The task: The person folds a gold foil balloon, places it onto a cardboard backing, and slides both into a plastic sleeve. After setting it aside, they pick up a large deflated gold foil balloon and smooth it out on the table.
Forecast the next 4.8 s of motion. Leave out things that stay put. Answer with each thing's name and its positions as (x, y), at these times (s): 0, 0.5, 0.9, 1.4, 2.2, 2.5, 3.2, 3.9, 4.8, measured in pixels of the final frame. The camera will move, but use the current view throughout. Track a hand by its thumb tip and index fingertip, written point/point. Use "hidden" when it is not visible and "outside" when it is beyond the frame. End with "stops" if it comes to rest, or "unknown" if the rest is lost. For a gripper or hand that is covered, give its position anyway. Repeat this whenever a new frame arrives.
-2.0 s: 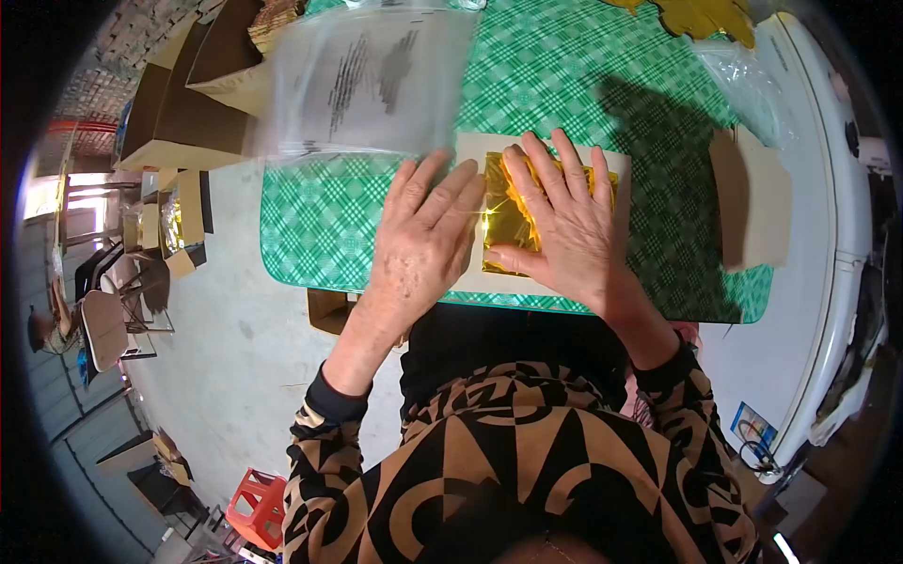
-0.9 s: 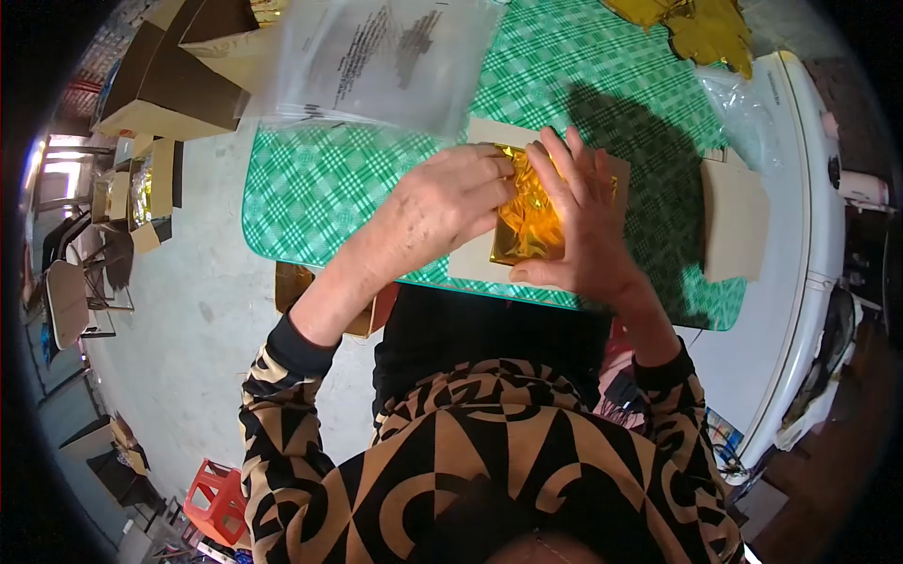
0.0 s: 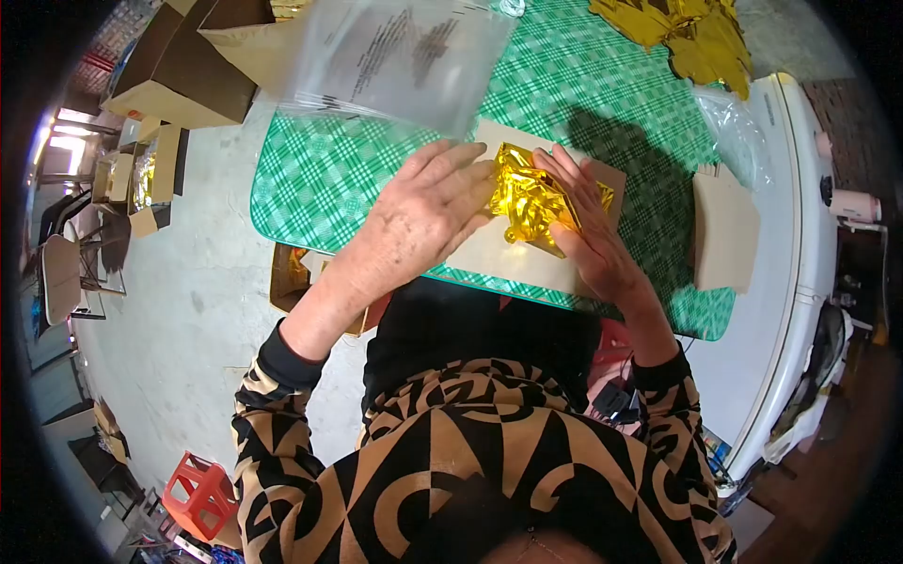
left hand: (485, 218)/(494, 181) (495, 229)/(504, 191) (481, 208)/(494, 173) (476, 220)/(488, 192) (497, 248)/(493, 207) (497, 243)/(488, 192) (505, 231)/(506, 189) (513, 273)/(511, 238) (507, 253)/(498, 213)

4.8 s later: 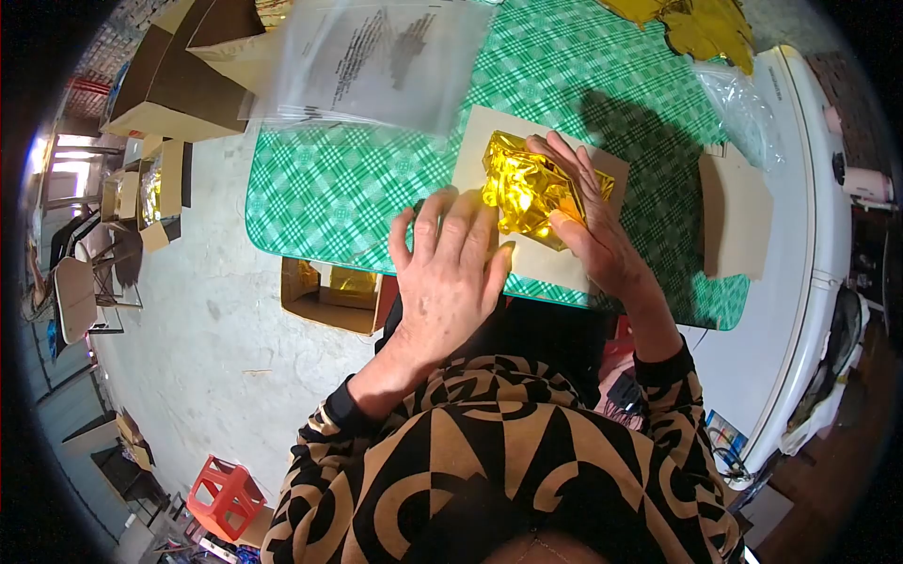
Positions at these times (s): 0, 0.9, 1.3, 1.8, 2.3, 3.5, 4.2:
left hand: (500, 252)/(487, 211) (497, 230)/(495, 193) (516, 223)/(501, 185) (519, 194)/(501, 178) (520, 198)/(503, 177) (497, 217)/(518, 169) (490, 186)/(505, 172)

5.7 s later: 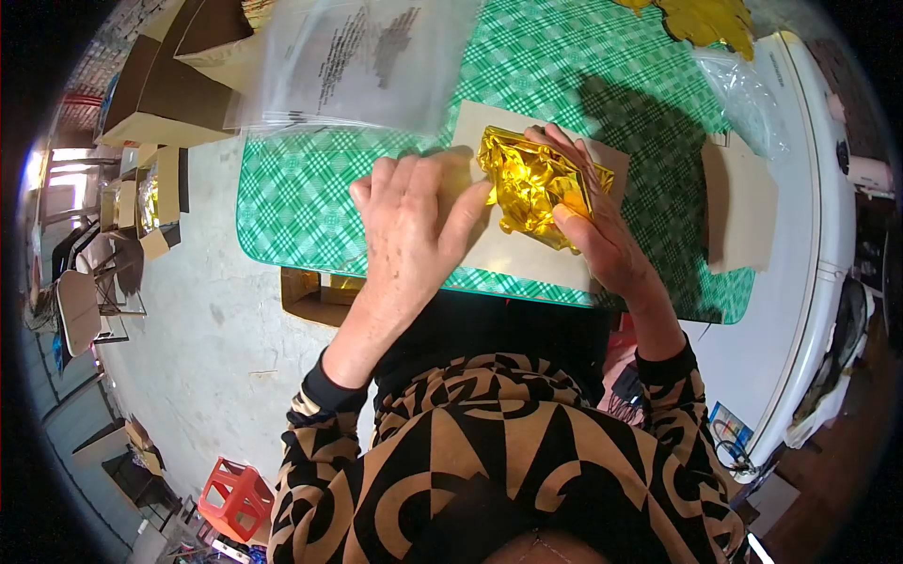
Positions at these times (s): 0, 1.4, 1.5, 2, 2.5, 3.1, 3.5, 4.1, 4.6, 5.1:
left hand: (482, 193)/(460, 152) (496, 148)/(481, 145) (494, 147)/(482, 149) (488, 143)/(481, 163) (504, 130)/(490, 162) (499, 137)/(493, 159) (480, 141)/(485, 167) (457, 149)/(492, 172) (474, 185)/(477, 210) (481, 154)/(483, 158)
right hand: (559, 212)/(539, 138) (565, 214)/(545, 139) (561, 215)/(544, 139) (532, 232)/(512, 157) (516, 247)/(494, 177) (502, 269)/(480, 196) (501, 266)/(479, 196) (498, 266)/(492, 201) (498, 266)/(492, 200) (496, 266)/(478, 194)

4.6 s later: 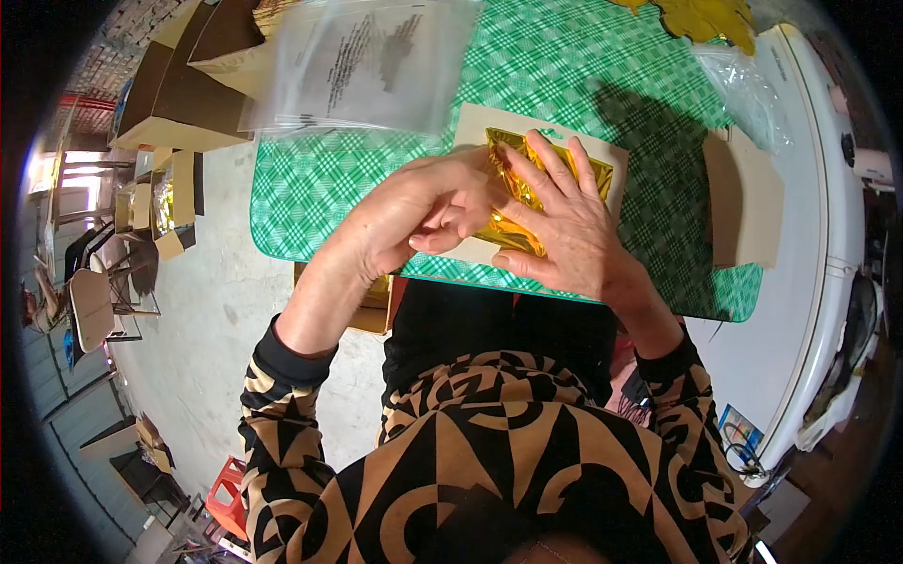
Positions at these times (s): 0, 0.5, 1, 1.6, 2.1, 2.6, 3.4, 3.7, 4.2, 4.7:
folded gold foil balloon: (531, 195) (526, 195) (529, 195) (524, 194) (523, 195) (525, 193) (556, 198) (566, 208) (572, 205) (567, 197)
left hand: (472, 179)/(475, 203) (480, 152)/(484, 156) (476, 144)/(473, 134) (463, 180)/(484, 142) (488, 143)/(484, 127) (499, 133)/(503, 102) (564, 197)/(543, 112) (566, 206)/(560, 130) (570, 219)/(574, 152) (575, 219)/(575, 153)
right hand: (500, 260)/(493, 196) (498, 260)/(479, 190) (499, 260)/(479, 190) (500, 260)/(478, 190) (502, 261)/(478, 193) (501, 261)/(483, 195) (503, 261)/(505, 173) (588, 193)/(574, 155) (612, 218)/(624, 173) (588, 226)/(613, 170)

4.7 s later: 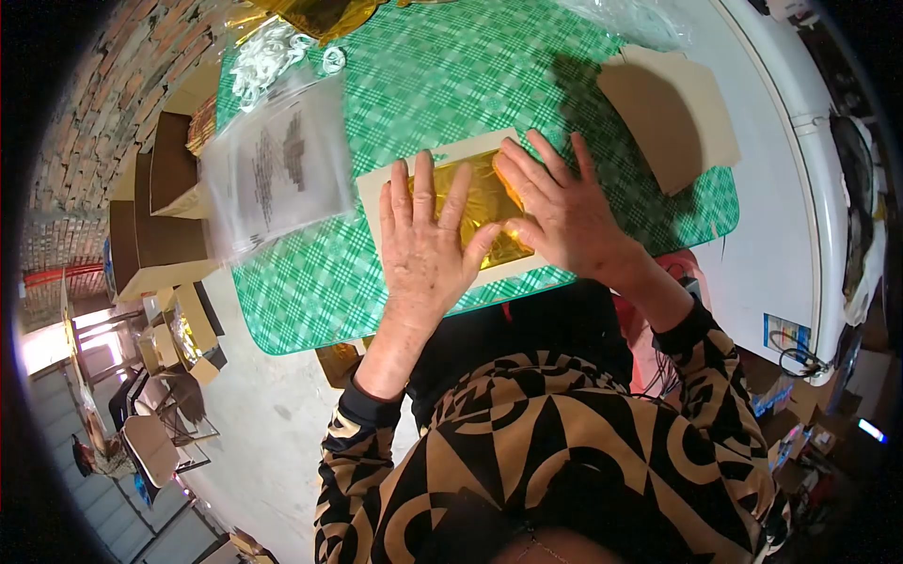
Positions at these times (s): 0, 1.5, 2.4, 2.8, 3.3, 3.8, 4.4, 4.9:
folded gold foil balloon: (478, 207) hidden (508, 261) (508, 259) (496, 252) (501, 238) (518, 246) (507, 252)
cardboard backing card: (460, 213) hidden (489, 265) (492, 261) (495, 252) (499, 241) (510, 249) (511, 250)
right hand: (512, 222)/(509, 161) (524, 341)/(514, 328) (496, 334)/(495, 280) (500, 323)/(497, 278) (516, 284)/(489, 258) (520, 273)/(491, 249) (521, 284)/(512, 259) (526, 277)/(523, 243)

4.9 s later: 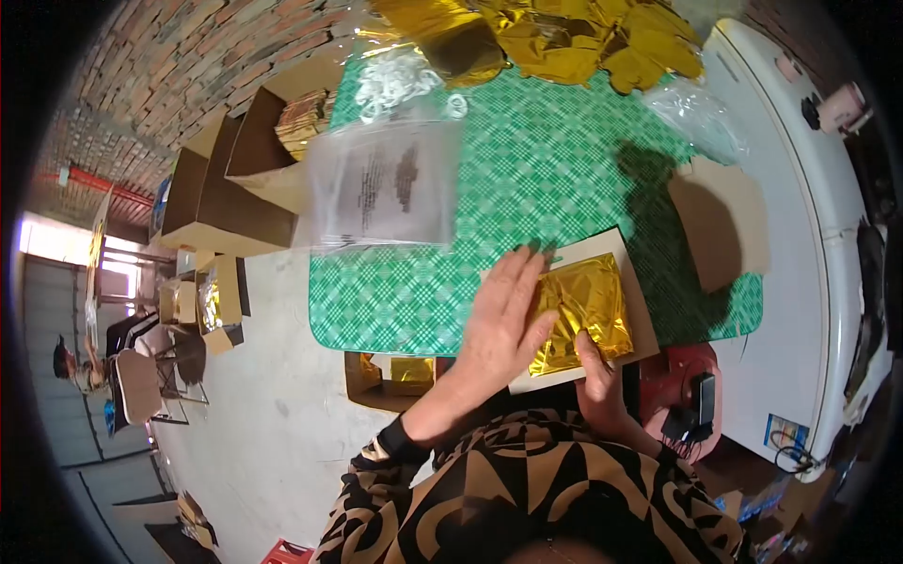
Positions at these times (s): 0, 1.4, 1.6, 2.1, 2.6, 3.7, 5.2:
folded gold foil balloon: (573, 313) (571, 314) (571, 314) (567, 315) (561, 316) (559, 313) (699, 304)
cardboard backing card: (570, 314) (571, 312) (571, 313) (567, 314) (561, 314) (558, 312) (696, 301)
clear plastic sleeve: hidden (381, 184) (381, 184) (383, 186) (383, 187) (387, 192) (544, 257)
left hand: (552, 316)/(535, 257) (426, 212)/(410, 205) (427, 220)/(411, 207) (412, 223)/(410, 208) (419, 217)/(405, 203) (404, 207)/(399, 194) (566, 251)/(547, 246)
right hand: (581, 337)/(583, 310) (586, 342)/(588, 309) (586, 342)/(587, 311) (584, 341)/(586, 308) (581, 342)/(582, 308) (574, 342)/(576, 311) (692, 337)/(710, 316)

